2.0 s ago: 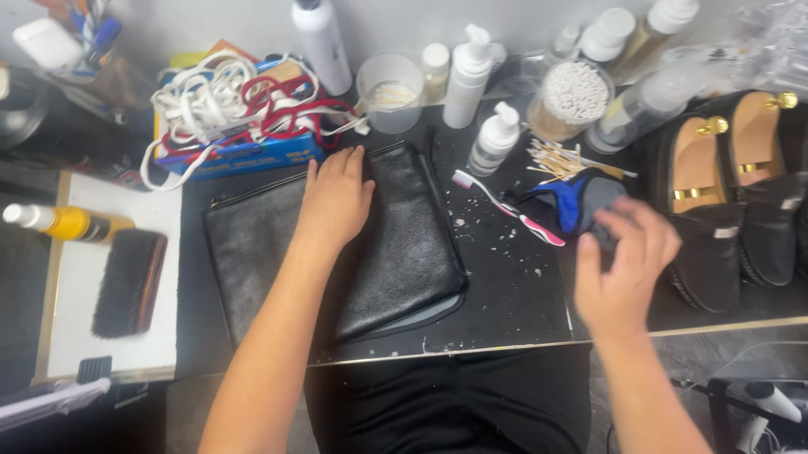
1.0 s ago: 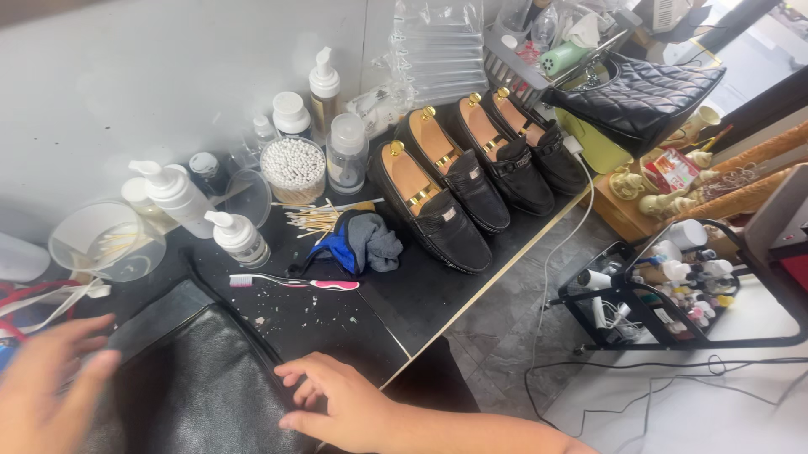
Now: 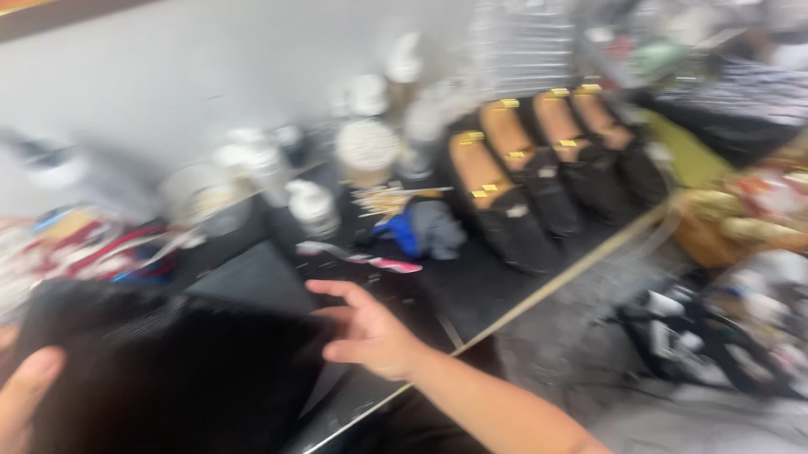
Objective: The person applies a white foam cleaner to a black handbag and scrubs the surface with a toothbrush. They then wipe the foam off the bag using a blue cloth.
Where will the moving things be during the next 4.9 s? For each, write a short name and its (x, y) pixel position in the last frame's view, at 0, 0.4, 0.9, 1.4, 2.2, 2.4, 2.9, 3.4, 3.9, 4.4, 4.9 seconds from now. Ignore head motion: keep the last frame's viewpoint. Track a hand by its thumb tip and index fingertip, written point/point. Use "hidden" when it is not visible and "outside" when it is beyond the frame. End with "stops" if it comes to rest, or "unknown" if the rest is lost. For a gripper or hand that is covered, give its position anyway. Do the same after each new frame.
black leather handbag: (158, 378) outside (167, 375) (183, 369) (169, 362) stops
left hand: (96, 327)/(96, 317) outside outside outside (306, 431)/(288, 403) (302, 422)/(290, 411) (267, 298)/(248, 263) (277, 261)/(246, 224) (228, 318)/(189, 278) (295, 246)/(267, 211) (291, 225)/(276, 222)
right hand: (331, 365)/(316, 295) (310, 435)/(276, 367) (285, 291)/(281, 244) (276, 303)/(267, 254) (295, 338)/(283, 307) (297, 337)/(284, 307) (287, 342)/(276, 292) (290, 381)/(273, 313) (307, 347)/(286, 317) (298, 350)/(281, 295) (307, 358)/(294, 300)

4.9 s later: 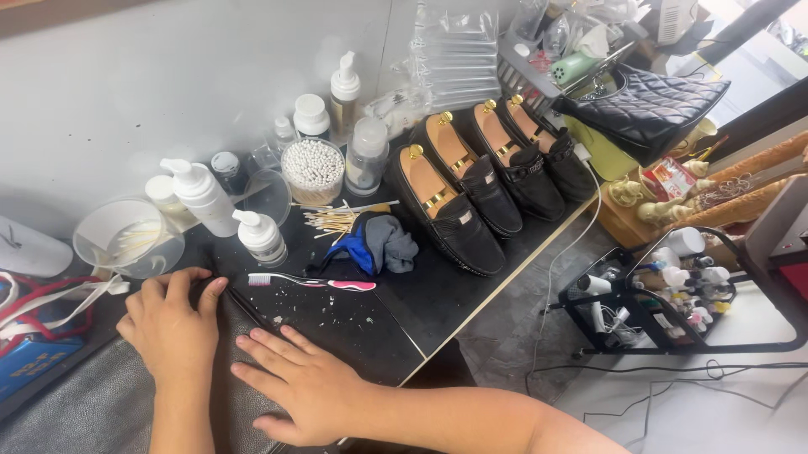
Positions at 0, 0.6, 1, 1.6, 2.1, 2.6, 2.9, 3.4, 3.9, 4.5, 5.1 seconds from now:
small foam pump bottle: (261, 238) (261, 238) (261, 238) (252, 257) (236, 300) (232, 302) (249, 318) (250, 316) (288, 348) (319, 371) (232, 338)
left hand: (221, 281)/(204, 281) (202, 319)/(178, 289) (194, 376)/(132, 349) (264, 386)/(211, 357) (208, 353)/(153, 328) (202, 359)/(154, 334) (193, 364)/(157, 335) (192, 364)/(159, 335) (187, 370)/(163, 336) (180, 373)/(163, 340) (140, 419)/(118, 388)
right hand: (263, 429)/(238, 367) (247, 431)/(226, 361) (269, 321)/(269, 279) (237, 284)/(240, 233) (235, 321)/(159, 300) (235, 320)/(164, 305) (248, 337)/(186, 330) (262, 344)/(189, 345) (294, 373)/(235, 372) (325, 393)/(258, 399) (233, 369)/(157, 359)

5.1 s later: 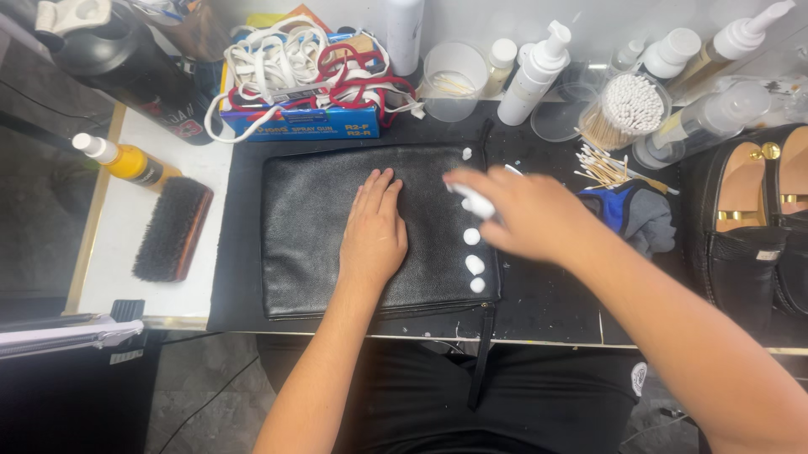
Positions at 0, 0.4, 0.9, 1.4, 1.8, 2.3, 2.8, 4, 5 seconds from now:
small foam pump bottle: (490, 206) (458, 162) (461, 187) (461, 220) (463, 252) (469, 284) (457, 220) (433, 205) (430, 240)
left hand: (394, 211)/(396, 179) (391, 211)/(392, 179) (391, 212)/(392, 179) (390, 213)/(393, 181) (390, 214)/(394, 182) (387, 212)/(393, 181) (356, 220)/(363, 191) stops
right hand: (485, 228)/(451, 179) (461, 182)/(429, 146) (462, 209)/(425, 172) (466, 244)/(420, 211) (470, 272)/(420, 246) (475, 305)/(419, 282) (455, 236)/(405, 203) (431, 223)/(397, 187) (430, 260)/(395, 228)

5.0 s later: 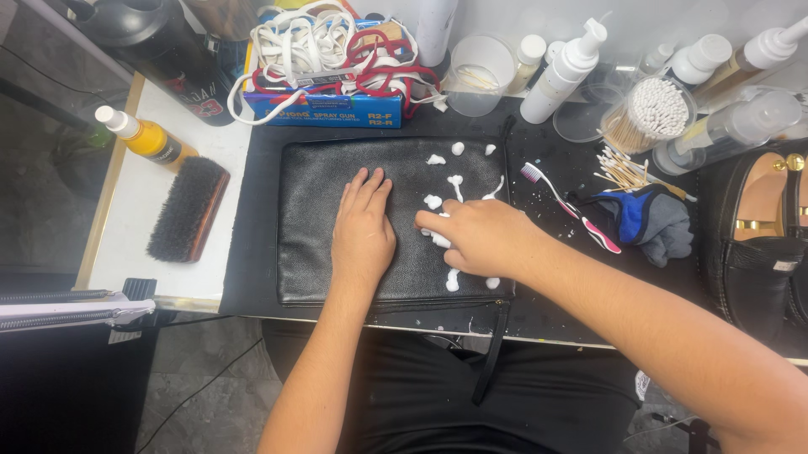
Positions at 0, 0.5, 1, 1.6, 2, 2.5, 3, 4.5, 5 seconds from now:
small foam pump bottle: (453, 236) (456, 251) (451, 277) (453, 275) (443, 270) (414, 289) (419, 289) (405, 288) (434, 288)
left hand: (379, 208)/(387, 179) (374, 207)/(386, 179) (375, 206)/(384, 179) (371, 205)/(379, 184) (459, 287)/(432, 243) (430, 306)/(435, 254) (415, 306)/(439, 267) (421, 301)/(409, 251) (446, 304)/(445, 253)
right hand: (452, 255)/(419, 222) (453, 265)/(422, 234) (451, 295)/(413, 267) (460, 299)/(426, 232) (425, 304)/(481, 204) (518, 196)/(535, 165) (517, 210)/(528, 178) (517, 214)/(524, 190) (520, 215)/(523, 194)

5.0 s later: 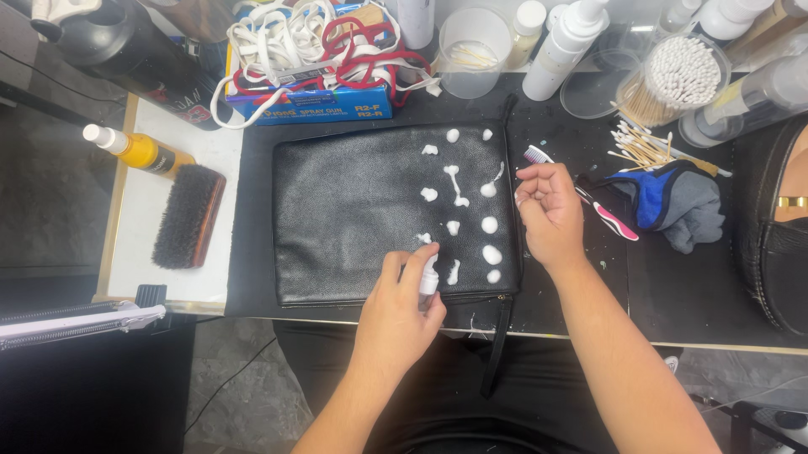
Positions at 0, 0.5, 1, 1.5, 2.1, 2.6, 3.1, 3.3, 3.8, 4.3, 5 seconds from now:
small foam pump bottle: (423, 284) (423, 285) (418, 290) (375, 194) (396, 154) (388, 179) (391, 200) (391, 221) (372, 240) (375, 258) (389, 287)
left hand: (437, 300)/(434, 247) (432, 298)/(434, 251) (422, 305)/(434, 259) (402, 205)/(368, 135) (409, 172)/(409, 120) (397, 201)/(407, 138) (397, 217)/(408, 175) (399, 243)/(415, 184) (382, 260)/(390, 210) (384, 284)/(399, 215) (391, 307)/(412, 255)
right hand: (521, 200)/(524, 177) (521, 197)/(521, 187) (523, 198)/(519, 190) (525, 199)/(518, 191) (527, 200)/(521, 192) (528, 200)/(523, 192) (531, 201)/(523, 191) (534, 195)/(528, 188) (500, 197)/(497, 194) (506, 196)/(504, 192) (528, 190)/(523, 185)

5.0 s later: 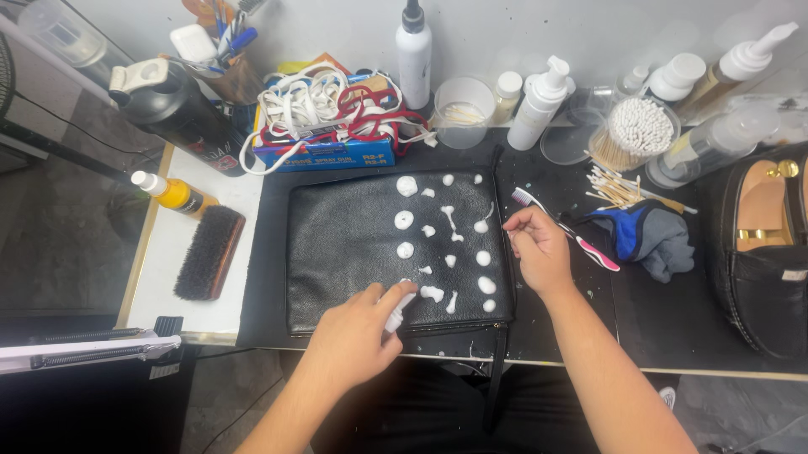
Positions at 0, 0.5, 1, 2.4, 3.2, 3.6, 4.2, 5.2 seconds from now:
small foam pump bottle: (389, 318) (386, 335) (418, 290) (427, 237) (420, 240) (418, 236) (578, 155) (587, 162)
pink and white toothbrush: (568, 232) (568, 232) (568, 232) (568, 232) (568, 232) (568, 232) (587, 235) (580, 227)
left hand: (391, 336)/(410, 288) (389, 346)/(409, 304) (423, 304)/(442, 255) (425, 248)/(455, 210) (421, 251)/(449, 225) (415, 260)/(439, 194) (598, 184)/(593, 109) (357, 196)/(348, 184)
right hand: (514, 233)/(509, 229) (515, 236)/(506, 229) (514, 236)/(507, 229) (514, 236)/(510, 232) (514, 236)/(510, 233) (517, 232)/(513, 227) (577, 245)/(586, 227) (581, 244)/(585, 229)

